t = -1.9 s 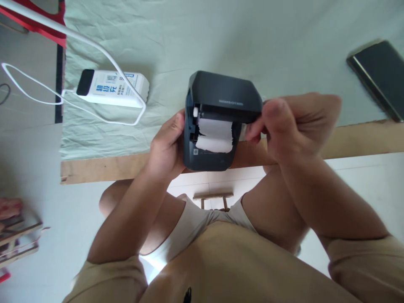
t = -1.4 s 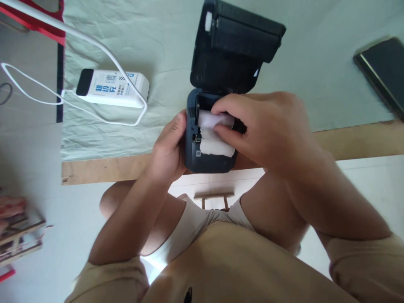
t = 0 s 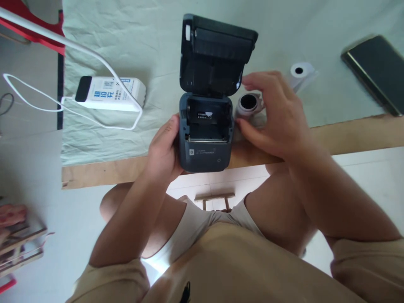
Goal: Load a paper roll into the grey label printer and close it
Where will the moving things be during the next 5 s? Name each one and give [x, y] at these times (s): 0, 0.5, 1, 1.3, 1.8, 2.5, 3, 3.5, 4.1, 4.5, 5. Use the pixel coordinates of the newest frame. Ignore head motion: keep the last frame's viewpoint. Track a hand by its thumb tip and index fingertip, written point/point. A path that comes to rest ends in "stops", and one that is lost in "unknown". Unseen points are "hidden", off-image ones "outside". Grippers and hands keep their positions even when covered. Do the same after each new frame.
thin white paper roll with wide black core: [247, 106] [265, 87] [216, 116] [216, 123] [212, 127] hidden hidden hidden hidden hidden [212, 120]
left hand: [168, 111]/[193, 117] [177, 110]/[195, 119] [198, 119]/[205, 119] [195, 118]/[207, 119] [207, 138]/[200, 108] [210, 146]/[195, 106] [200, 133]/[198, 111] [192, 122]/[201, 109] [167, 107]/[191, 123] [177, 109]/[198, 120] [174, 106]/[199, 114]
right hand: [247, 117]/[240, 86] [251, 108]/[261, 76] [224, 116]/[214, 121] [225, 120]/[216, 124] [211, 150]/[213, 148] [244, 124]/[250, 78] [220, 137]/[215, 99] [221, 136]/[216, 98] [217, 142]/[213, 95] [229, 135]/[233, 106] [229, 110]/[226, 111]

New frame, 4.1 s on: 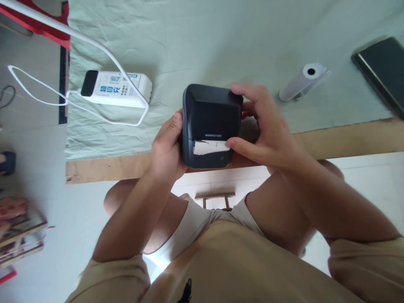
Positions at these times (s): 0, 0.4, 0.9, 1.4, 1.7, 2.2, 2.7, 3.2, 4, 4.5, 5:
white paper roll with narrow core: [301, 82] [301, 82] [301, 82] [301, 82] [301, 82] [301, 82] [301, 82] [295, 83] [217, 115] [216, 123] hidden
thin white paper roll with wide black core: hidden hidden [219, 118] [219, 119] [219, 121] [284, 95] [250, 101] stops
left hand: [176, 104]/[198, 120] [185, 105]/[206, 117] [182, 103]/[206, 112] [183, 108]/[201, 116] [180, 105]/[203, 114] [166, 101]/[200, 106] [164, 99]/[200, 108] [164, 97]/[201, 108] [205, 113]/[211, 118] [217, 137]/[195, 95] [218, 146]/[199, 98]
right hand: [225, 140]/[224, 93] [238, 134]/[245, 104] [238, 109]/[236, 109] [229, 110]/[226, 115] [226, 129]/[224, 117] [251, 109]/[262, 100] [247, 115]/[253, 83] [273, 96]/[286, 63] [230, 112]/[228, 123] [237, 139]/[236, 127] [270, 116]/[263, 136]

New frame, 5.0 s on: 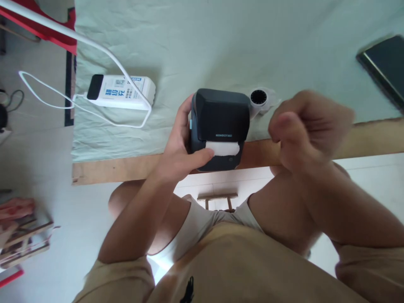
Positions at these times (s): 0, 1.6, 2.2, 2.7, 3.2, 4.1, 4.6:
dark grey label printer: [219, 130] [220, 132] [222, 134] [223, 138] [223, 135] [219, 131] [216, 128]
left hand: [222, 147]/[202, 100] [210, 122]/[220, 114] [209, 116]/[217, 121] [212, 118]/[223, 123] [211, 116]/[218, 117] [176, 121]/[204, 110] [180, 130]/[182, 106]
right hand: [274, 117]/[267, 137] [235, 121]/[259, 151] [242, 118]/[260, 148] [243, 136]/[264, 147] [245, 130]/[264, 148] [240, 121]/[259, 150] [238, 122]/[258, 149]

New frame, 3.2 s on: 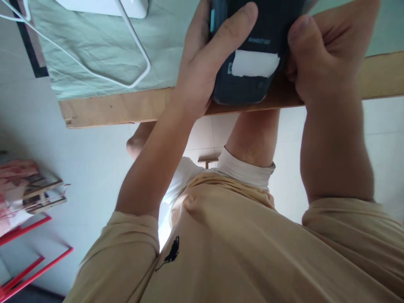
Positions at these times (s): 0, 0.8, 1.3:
dark grey label printer: [252, 44] [244, 44] [240, 43]
left hand: [242, 4]/outside [183, 26]/[226, 5] [188, 46]/[190, 7]
right hand: [297, 13]/[296, 75] [285, 10]/[292, 74] [280, 15]/[291, 74]

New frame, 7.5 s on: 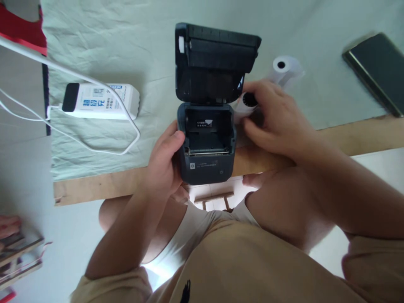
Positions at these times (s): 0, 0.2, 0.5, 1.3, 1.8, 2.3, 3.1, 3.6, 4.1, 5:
thin white paper roll with wide black core: [245, 105] [244, 107] [252, 97] [229, 121] [218, 118] [213, 120] [208, 120] [206, 133] hidden hidden
right hand: [243, 119]/[231, 95] [247, 119]/[230, 92] [251, 112]/[242, 75] [228, 132]/[213, 118] [213, 123]/[219, 124] [218, 118]/[228, 118] [212, 124]/[221, 127] [217, 179]/[219, 156] [262, 93]/[250, 76] [213, 133]/[209, 92]

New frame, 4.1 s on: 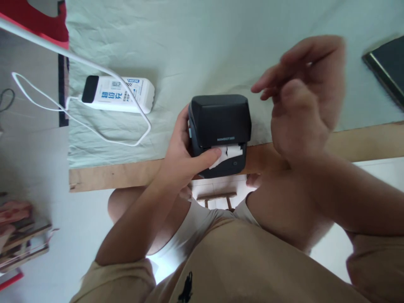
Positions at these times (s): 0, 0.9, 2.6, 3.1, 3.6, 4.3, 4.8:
white paper roll with narrow core: [302, 64] [302, 64] [302, 64] [302, 64] [288, 72] [285, 77] [290, 77]
thin white paper roll with wide black core: hidden hidden [311, 59] [265, 105] [260, 108] stops
right hand: [283, 89]/[272, 71] [228, 127]/[227, 87] [278, 78]/[266, 48] [247, 120]/[253, 102] [285, 89]/[298, 39] [277, 97]/[277, 56] [280, 97]/[276, 58]

